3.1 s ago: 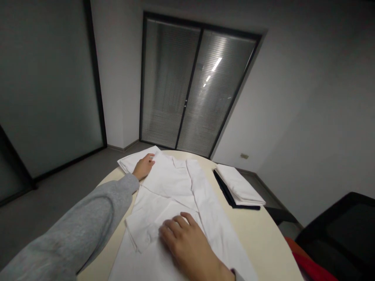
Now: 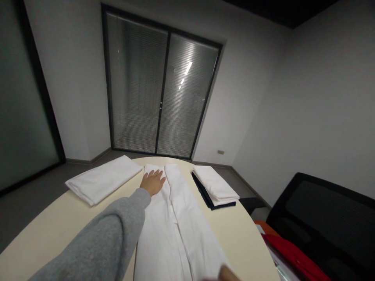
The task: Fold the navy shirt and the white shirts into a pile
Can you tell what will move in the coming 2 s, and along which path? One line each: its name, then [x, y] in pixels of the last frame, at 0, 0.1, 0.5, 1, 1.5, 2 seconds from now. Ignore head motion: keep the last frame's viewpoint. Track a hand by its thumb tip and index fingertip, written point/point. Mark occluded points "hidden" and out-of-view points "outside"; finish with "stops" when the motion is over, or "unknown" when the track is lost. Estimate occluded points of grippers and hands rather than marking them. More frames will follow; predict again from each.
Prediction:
white shirt: [170, 225] [169, 222] [169, 204] [171, 203] [170, 206] [171, 211]
left hand: [164, 178]/[163, 172] [164, 178]/[163, 173] [162, 173]/[163, 166] [161, 166]/[162, 166] [169, 171]/[169, 165] [169, 171]/[169, 166]

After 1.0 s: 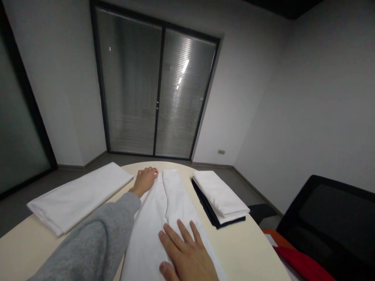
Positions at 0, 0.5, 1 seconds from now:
white shirt: [166, 222] [165, 227] [166, 232]
left hand: [155, 173]/[157, 173] [165, 179]/[164, 171] [164, 179]/[164, 173]
right hand: [164, 271]/[158, 235] [161, 272]/[159, 241] outside/[158, 258]

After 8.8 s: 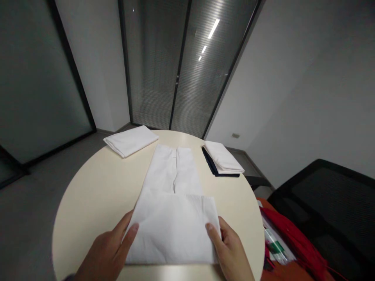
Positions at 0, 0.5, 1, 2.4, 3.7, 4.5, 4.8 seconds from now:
white shirt: [174, 205] [173, 200] [172, 206] [171, 206] [173, 193] [174, 206] [179, 210]
right hand: [208, 221]/[202, 222] [211, 218]/[211, 209] [209, 226]/[211, 213] [210, 220]/[208, 209] [188, 151]/[190, 149] [201, 195]/[200, 194] [202, 197]/[199, 197]

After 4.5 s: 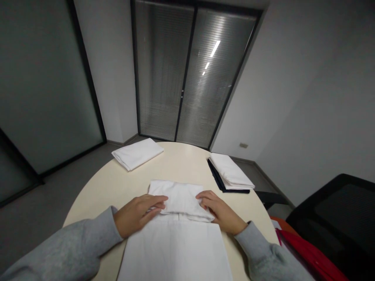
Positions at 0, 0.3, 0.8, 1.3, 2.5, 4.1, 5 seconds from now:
white shirt: [178, 228] [183, 232] [183, 230] [173, 226] [172, 232] [165, 243] [164, 257]
left hand: [158, 210]/[167, 201] [175, 242]/[181, 203] [174, 251]/[180, 212] [166, 195]/[170, 183] [158, 190]/[159, 178] unknown
right hand: [207, 215]/[206, 215] [208, 217]/[204, 218] [182, 189]/[178, 177] [174, 196]/[172, 183] [174, 196]/[173, 184] [180, 266]/[175, 263] [165, 249]/[170, 212]

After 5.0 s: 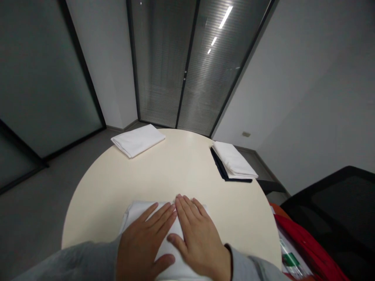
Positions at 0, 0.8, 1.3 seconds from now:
white shirt: [169, 240] [165, 237] [165, 247]
left hand: [174, 251]/[179, 213] [132, 208]/[134, 192] [140, 215]/[143, 196]
right hand: [170, 233]/[174, 199] [203, 211]/[203, 204] [203, 225]/[203, 208]

